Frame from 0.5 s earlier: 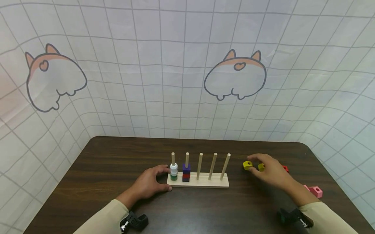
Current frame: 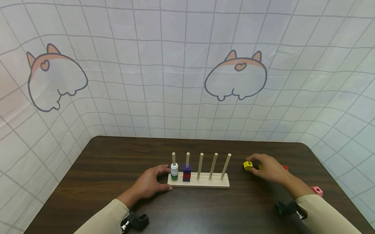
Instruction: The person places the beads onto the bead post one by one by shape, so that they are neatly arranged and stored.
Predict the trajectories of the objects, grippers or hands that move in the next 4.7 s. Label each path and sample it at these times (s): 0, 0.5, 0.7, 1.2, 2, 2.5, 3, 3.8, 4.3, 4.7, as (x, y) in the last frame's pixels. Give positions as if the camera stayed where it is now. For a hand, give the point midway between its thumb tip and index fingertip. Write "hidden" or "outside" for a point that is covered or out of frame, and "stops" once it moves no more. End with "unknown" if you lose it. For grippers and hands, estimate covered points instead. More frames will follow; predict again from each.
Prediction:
yellow pentagon bead: (248, 166) (246, 163) (244, 159) (241, 151) (237, 147) (232, 146) (225, 147) (213, 147) (207, 147) (205, 151)
right hand: (245, 163) (244, 160) (242, 157) (239, 149) (236, 146) (231, 145) (224, 146) (213, 146) (207, 146) (205, 148)

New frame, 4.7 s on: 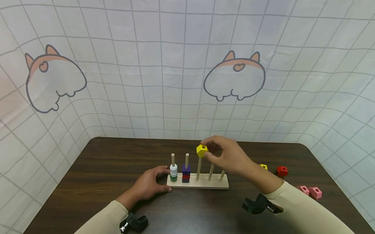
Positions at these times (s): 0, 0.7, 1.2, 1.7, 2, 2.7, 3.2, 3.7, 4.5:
yellow pentagon bead: (202, 151) (200, 155) (200, 159) (199, 163) (198, 168) (197, 175) (199, 181) stops
right hand: (202, 149) (200, 153) (200, 156) (202, 155) (202, 159) (201, 166) (202, 167) (206, 173) (236, 184)

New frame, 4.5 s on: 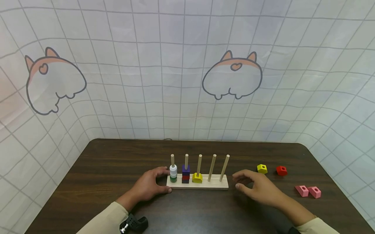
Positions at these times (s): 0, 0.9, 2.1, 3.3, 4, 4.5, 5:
yellow pentagon bead: (262, 169) (262, 168) (253, 166) (242, 154) (234, 149) (225, 149) (217, 150)
right hand: (232, 179) (254, 164) (250, 163) (240, 151) (232, 147) (225, 147) (217, 148)

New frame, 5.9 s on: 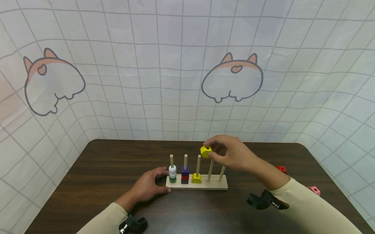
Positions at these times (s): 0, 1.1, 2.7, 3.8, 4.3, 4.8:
yellow pentagon bead: (206, 151) (199, 156) (197, 173) stops
right hand: (206, 150) (198, 154) (201, 161) (210, 173) (230, 176) (256, 161)

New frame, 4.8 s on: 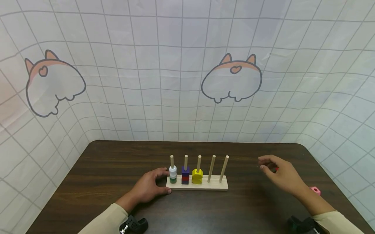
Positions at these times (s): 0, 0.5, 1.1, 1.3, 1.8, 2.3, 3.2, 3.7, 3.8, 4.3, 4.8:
red pentagon bead: (280, 172) (280, 172) (280, 170) (280, 170) (275, 167) (267, 161) (256, 155) (249, 154) (247, 154) (239, 152) (232, 151)
right hand: (256, 162) (270, 158) (273, 165) (272, 167) (271, 165) (263, 159) (252, 153) (245, 152) (243, 152) (236, 150) (229, 149)

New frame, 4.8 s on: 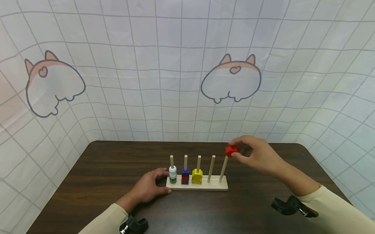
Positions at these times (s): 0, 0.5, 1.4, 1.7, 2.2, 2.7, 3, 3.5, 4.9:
red pentagon bead: (231, 151) (223, 151) (209, 152) (206, 152) (200, 153) (198, 158) (198, 161) (198, 166) (198, 169)
right hand: (229, 149) (221, 150) (208, 151) (204, 151) (199, 152) (197, 156) (198, 159) (201, 156) (216, 160)

